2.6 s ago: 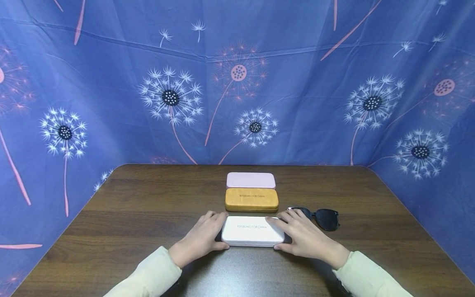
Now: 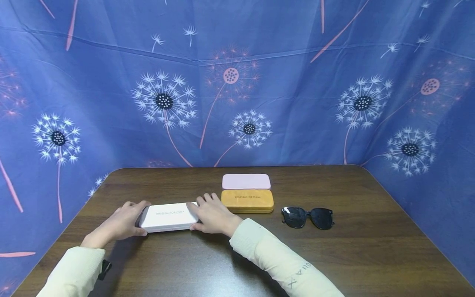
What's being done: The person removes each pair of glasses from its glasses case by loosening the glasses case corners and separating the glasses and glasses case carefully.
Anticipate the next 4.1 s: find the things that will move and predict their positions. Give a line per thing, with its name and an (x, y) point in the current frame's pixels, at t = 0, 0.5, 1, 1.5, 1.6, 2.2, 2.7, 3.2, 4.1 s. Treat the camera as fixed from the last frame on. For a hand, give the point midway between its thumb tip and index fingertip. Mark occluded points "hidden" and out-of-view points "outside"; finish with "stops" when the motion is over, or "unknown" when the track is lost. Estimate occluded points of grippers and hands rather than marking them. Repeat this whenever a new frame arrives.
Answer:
left hand: (151, 222) (150, 222) (151, 222) (167, 215) (171, 214) (198, 213) (211, 211) (223, 207) (229, 203)
right hand: (192, 219) (190, 219) (193, 219) (211, 209) (217, 208) (246, 206) (264, 204) (270, 202) (268, 203)

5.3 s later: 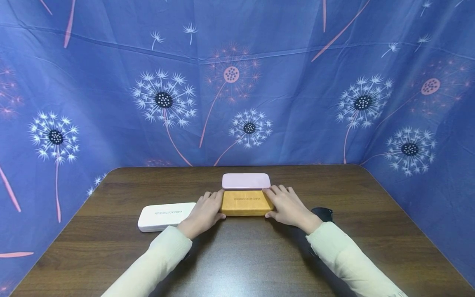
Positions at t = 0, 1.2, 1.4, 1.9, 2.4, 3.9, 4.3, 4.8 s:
yellow glasses case: (247, 203) (249, 223) stops
left hand: (228, 204) (227, 226) (228, 228) stops
right hand: (269, 204) (273, 226) (273, 228) (273, 230) (273, 231) (271, 230) (271, 229) (271, 225)

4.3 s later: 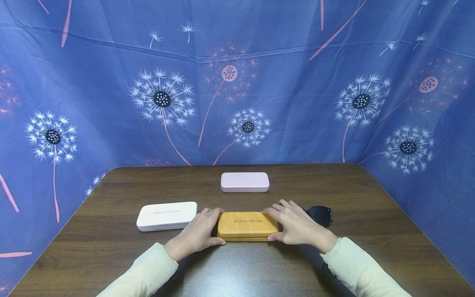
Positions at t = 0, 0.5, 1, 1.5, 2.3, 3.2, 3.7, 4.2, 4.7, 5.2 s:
right hand: (270, 228) (270, 224) (270, 219) (270, 209) (270, 203) (265, 212) (258, 226) (255, 231) (252, 230) (253, 227)

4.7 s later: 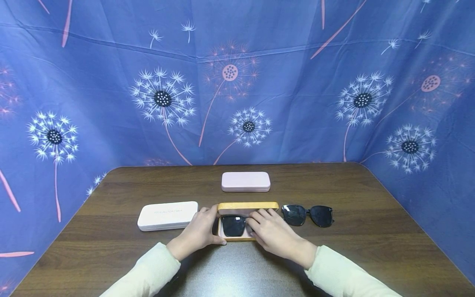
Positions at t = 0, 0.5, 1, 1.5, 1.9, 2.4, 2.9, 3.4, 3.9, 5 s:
black sunglasses: (247, 225) (247, 225) (247, 225) (248, 225) (247, 225) (247, 224) (247, 224) (247, 225) (246, 225) (261, 225)
right hand: (253, 230) (253, 226) (254, 229) (254, 229) (255, 229) (255, 227) (254, 228) (252, 230) (252, 228) (269, 224)

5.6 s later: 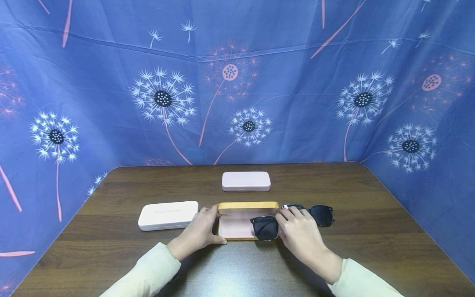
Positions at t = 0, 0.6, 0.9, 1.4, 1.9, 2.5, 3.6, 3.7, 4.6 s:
black sunglasses: (278, 227) (298, 225) (308, 226) (313, 229) stops
right hand: (286, 224) (308, 222) (319, 224) (322, 225) (324, 228) (324, 230) (304, 217) (300, 216) (278, 205)

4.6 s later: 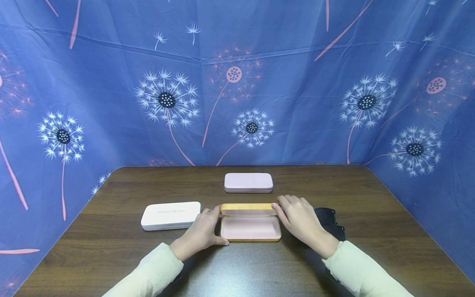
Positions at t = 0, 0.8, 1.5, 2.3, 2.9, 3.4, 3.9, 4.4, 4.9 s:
right hand: (280, 206) (273, 207) (269, 207) (268, 210) (267, 217) (268, 222) (268, 230) (269, 231) (272, 229)

